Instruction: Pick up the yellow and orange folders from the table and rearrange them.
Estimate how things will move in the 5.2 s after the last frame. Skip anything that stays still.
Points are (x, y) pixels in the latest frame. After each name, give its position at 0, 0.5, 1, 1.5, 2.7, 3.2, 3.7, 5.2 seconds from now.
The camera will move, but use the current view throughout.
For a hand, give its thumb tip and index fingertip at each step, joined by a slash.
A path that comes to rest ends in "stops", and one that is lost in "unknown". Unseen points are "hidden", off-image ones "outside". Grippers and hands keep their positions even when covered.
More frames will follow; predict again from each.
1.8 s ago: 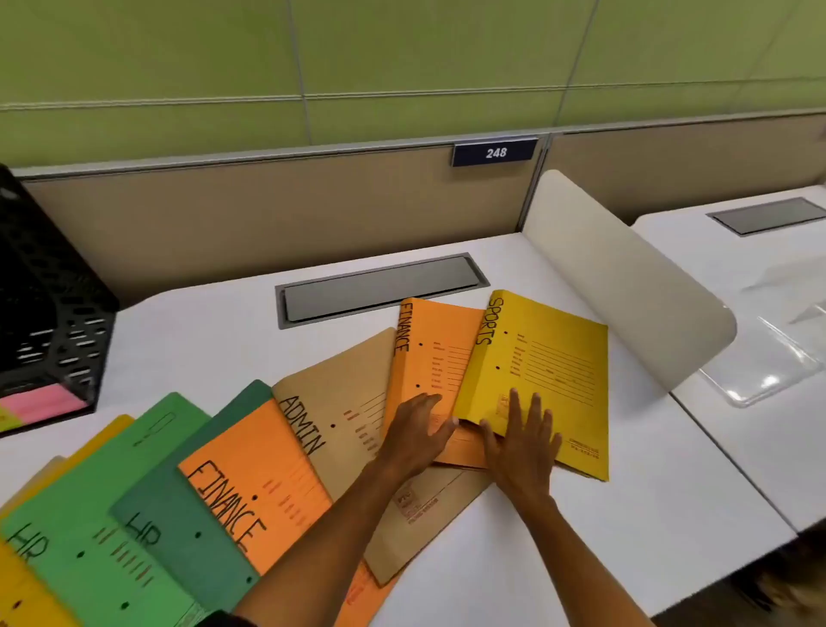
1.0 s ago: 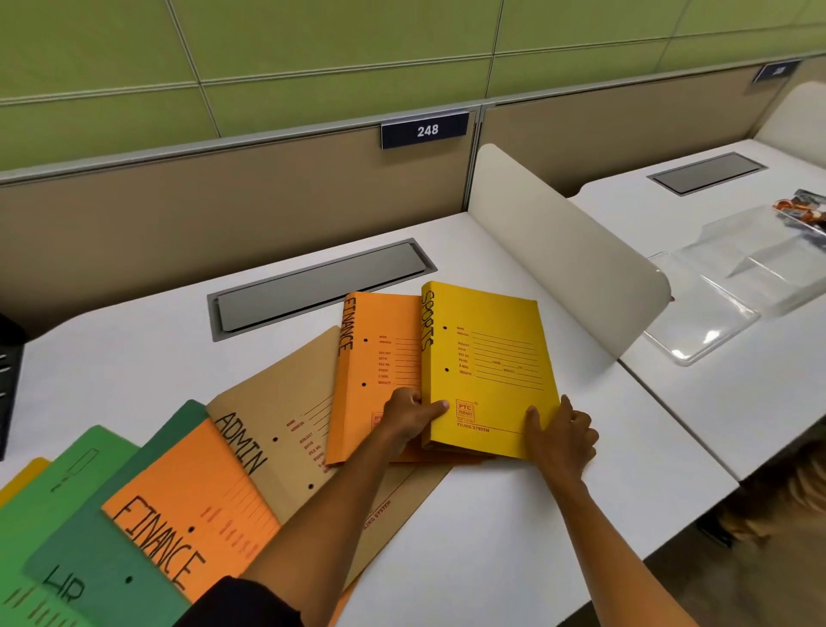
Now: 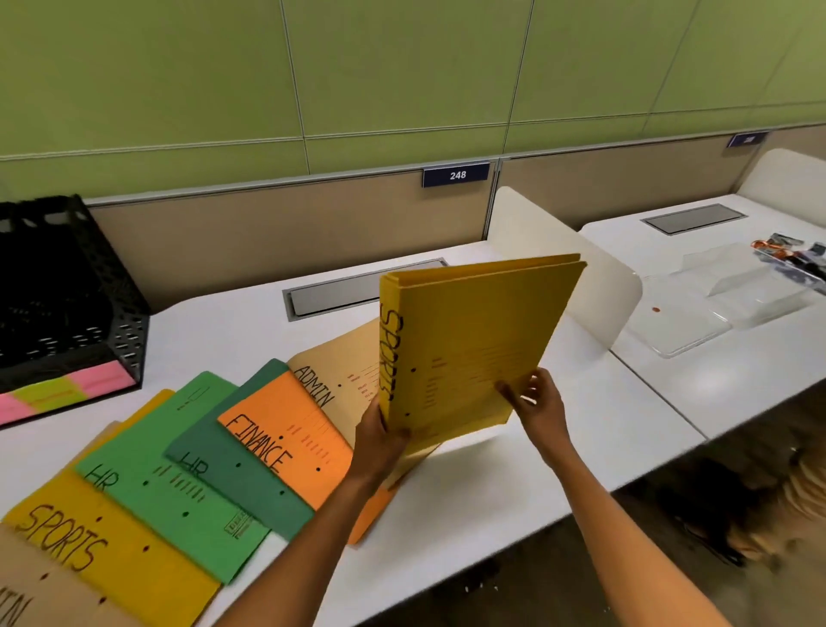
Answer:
yellow SPORTS folder: (467, 349) (491, 403) (556, 399) (584, 387) (581, 380) stops
orange FINANCE folder: (422, 343) (422, 343) (422, 343) (422, 343) (422, 343) (442, 353) (439, 358) (451, 364)
bright orange FINANCE folder: (294, 442) (294, 442) (294, 442) (294, 442) (294, 442) (294, 442) (294, 442) (288, 458)
left hand: (413, 435)/(405, 397) (433, 483)/(417, 452) (546, 446)/(510, 406) (584, 406)/(562, 395) (505, 372)/(478, 367) (430, 371)/(404, 365) (405, 369)/(384, 368) (400, 442)/(372, 419)
right hand: (500, 384)/(518, 373) (542, 446)/(548, 433) (638, 425)/(646, 404) (656, 390)/(650, 381) (562, 366)/(557, 348) (490, 377)/(491, 359) (480, 372)/(493, 362) (504, 364)/(505, 355)

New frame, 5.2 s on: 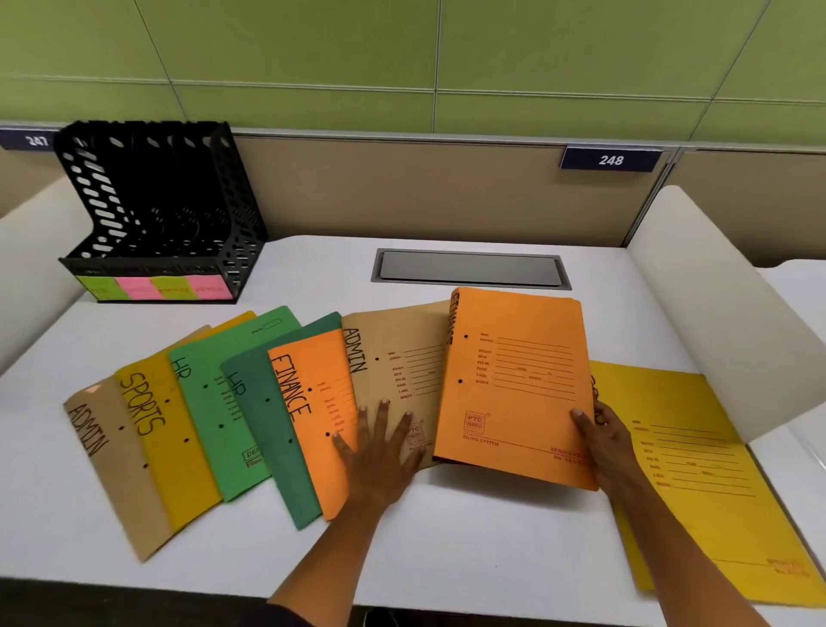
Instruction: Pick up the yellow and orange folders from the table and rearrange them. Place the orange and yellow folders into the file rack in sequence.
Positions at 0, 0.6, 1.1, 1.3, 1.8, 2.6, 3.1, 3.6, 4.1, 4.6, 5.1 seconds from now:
orange FINANCE folder: (516, 381) (485, 381) (496, 409) (499, 430) (508, 454) (511, 444) stops
brown ADMIN folder: (400, 375) (341, 362) (314, 356) (311, 357) (312, 373) (312, 373) (286, 361) (278, 356) (248, 352) (235, 350) (283, 385)
bright orange FINANCE folder: (320, 411) (250, 401) (212, 395) (212, 401) (221, 405) (221, 405) (221, 405) (235, 413) (239, 412) (225, 389) (158, 307)
dark green HR folder: (268, 420) (212, 401) (175, 393) (176, 402) (250, 469) stops
left hand: (420, 445)/(404, 410) (343, 428)/(326, 392) (310, 415)/(296, 386) (323, 409)/(305, 386) (460, 474)/(443, 441) (384, 448)/(362, 413) (281, 412)/(259, 388) (229, 390)/(212, 372) (205, 387)/(175, 377) (170, 362)/(172, 363) (55, 287)/(54, 294)
right hand: (573, 410)/(581, 399) (539, 402)/(547, 393) (555, 430)/(565, 420) (561, 452)/(570, 442) (589, 491)/(596, 474) (493, 449)/(498, 426) (368, 395)/(384, 376) (345, 377)/(377, 356) (295, 395)/(295, 386) (288, 392)/(294, 383) (274, 359)/(287, 345)

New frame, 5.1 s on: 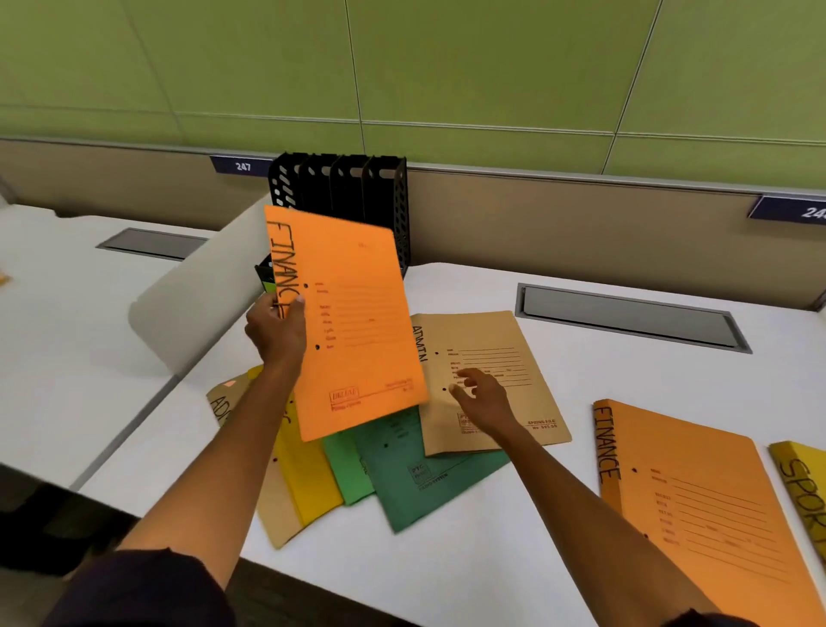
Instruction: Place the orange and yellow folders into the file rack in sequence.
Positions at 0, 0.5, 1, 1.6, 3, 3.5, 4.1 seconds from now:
bright orange FINANCE folder: (348, 321) (490, 332) (656, 478) (686, 541) (699, 511) stops
yellow SPORTS folder: (307, 472) (307, 472) (307, 472) (307, 472) (307, 472) (307, 472) (155, 441)
left hand: (298, 297)/(294, 302) (444, 301)/(441, 293) (635, 436)/(591, 411) (670, 508)/(647, 486) (408, 441)/(372, 432) (296, 447)/(273, 438) (284, 446)/(272, 441)
right hand: (451, 385)/(458, 373) (573, 329)/(587, 320) (752, 479)/(763, 475) (791, 579)/(818, 562) (476, 463)/(492, 427) (338, 469)/(344, 436) (336, 476)/(329, 447)

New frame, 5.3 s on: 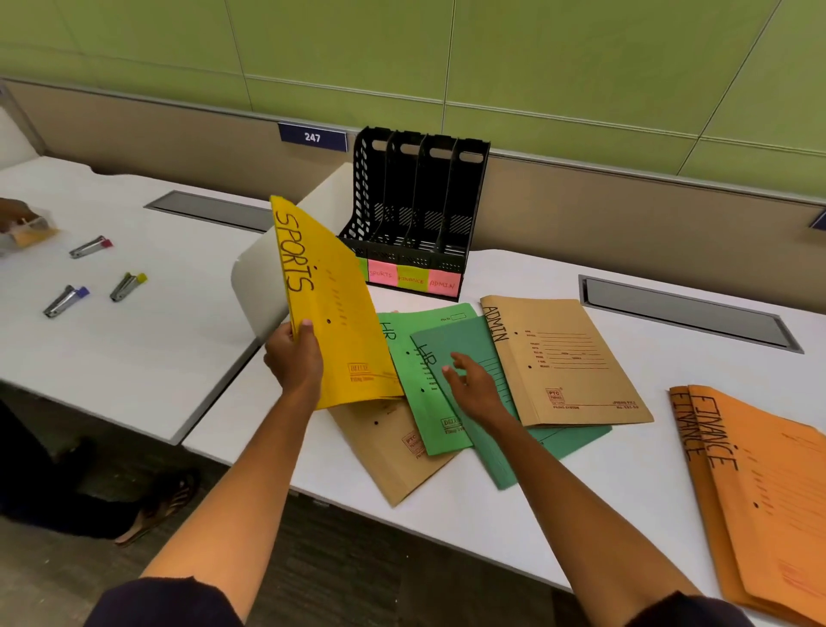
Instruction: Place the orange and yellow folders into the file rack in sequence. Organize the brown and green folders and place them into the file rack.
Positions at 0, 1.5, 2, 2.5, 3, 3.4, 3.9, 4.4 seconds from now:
yellow SPORTS folder: (333, 317) (767, 470) outside outside outside outside stops
left hand: (306, 322)/(308, 343) (757, 467)/(734, 438) outside outside outside outside (654, 474)/(600, 435) (476, 450)/(437, 427)
right hand: (444, 367)/(451, 352) outside outside outside outside outside (720, 469)/(728, 450) (547, 450)/(560, 425)

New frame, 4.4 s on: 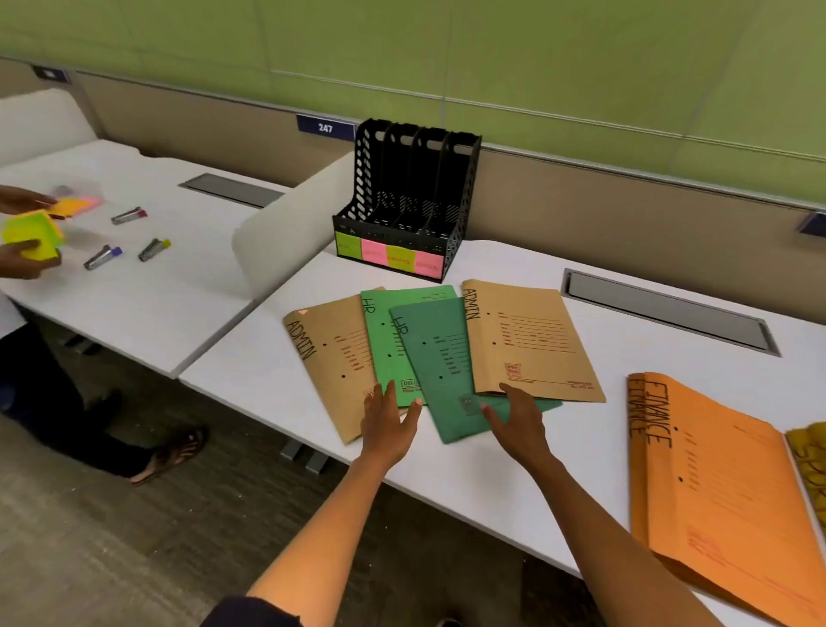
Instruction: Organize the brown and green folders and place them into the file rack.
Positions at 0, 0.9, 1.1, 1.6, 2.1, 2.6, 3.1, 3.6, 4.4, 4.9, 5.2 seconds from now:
brown ADMIN folder: (529, 339) (529, 339) (529, 339) (526, 339) (549, 344) stops
dark green HR folder: (445, 365) (445, 365) (445, 365) (446, 342) (505, 372) (551, 305) stops
light green HR folder: (390, 346) (390, 346) (390, 346) (412, 324) (472, 321) stops
brown ADMIN folder with pink mark: (336, 359) (345, 369) (345, 369) (374, 363) (380, 366) (357, 363) (332, 364) (317, 372) (286, 360) stops
left hand: (417, 398)/(389, 379) (337, 353)/(309, 345) (331, 351)/(299, 351) (343, 343)/(333, 328) (324, 321)/(324, 312) (299, 309)/(303, 299) (280, 313)/(285, 314) (266, 320)/(265, 319) (431, 313)/(427, 303) (510, 334)/(493, 319) (515, 337)/(496, 324)
right hand: (484, 407)/(502, 388) (357, 381)/(366, 352) (362, 371)/(362, 354) (401, 380)/(402, 349) (471, 364)/(472, 345) (395, 331)/(399, 334) (349, 334)/(371, 339) (335, 341)/(331, 350) (502, 328)/(518, 326) (575, 351)/(602, 347) (592, 355)/(620, 354)

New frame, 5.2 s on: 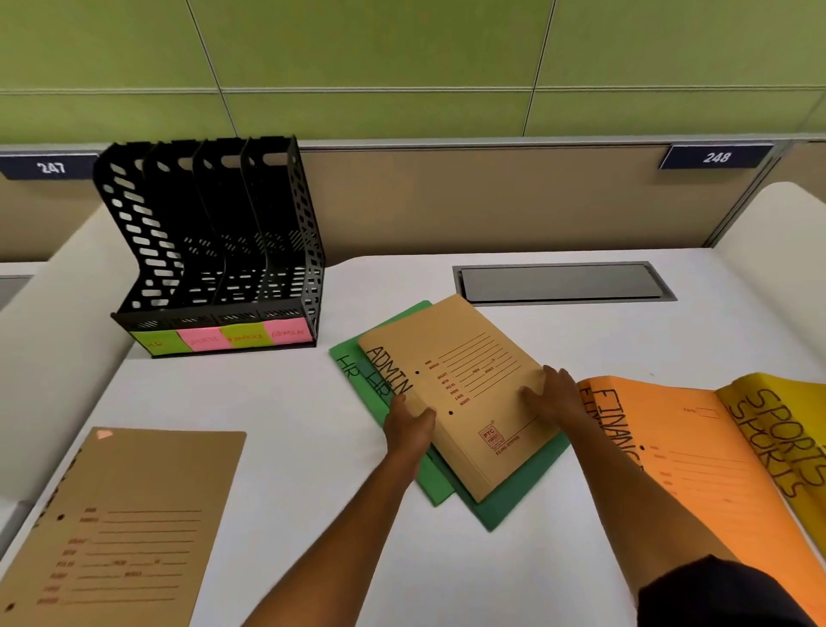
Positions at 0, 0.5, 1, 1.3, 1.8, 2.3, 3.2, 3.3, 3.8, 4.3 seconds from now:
brown ADMIN folder: (465, 385) (462, 387) (436, 384) (393, 411) (250, 493) (163, 540) (142, 533) stops
dark green HR folder: (497, 498) (497, 498) (497, 498) (497, 498) (497, 498) (497, 498) (497, 498) (497, 498) (497, 498) (469, 423)
left hand: (431, 411)/(402, 394) (440, 405)/(413, 403) (391, 407)/(384, 383) (313, 439)/(313, 419) (98, 545)/(119, 546) outside/(1, 593) (138, 538)/(126, 497) (181, 527)/(173, 488) (357, 472)/(349, 448) (434, 437)/(412, 419)
right hand: (521, 386)/(546, 368) (527, 372)/(538, 380) (504, 397)/(506, 423) (457, 427)/(455, 426) (303, 535)/(299, 544) (198, 607)/(188, 613) (248, 567)/(263, 543) (286, 548)/(300, 524) (456, 458)/(471, 440) (519, 409)/(540, 384)

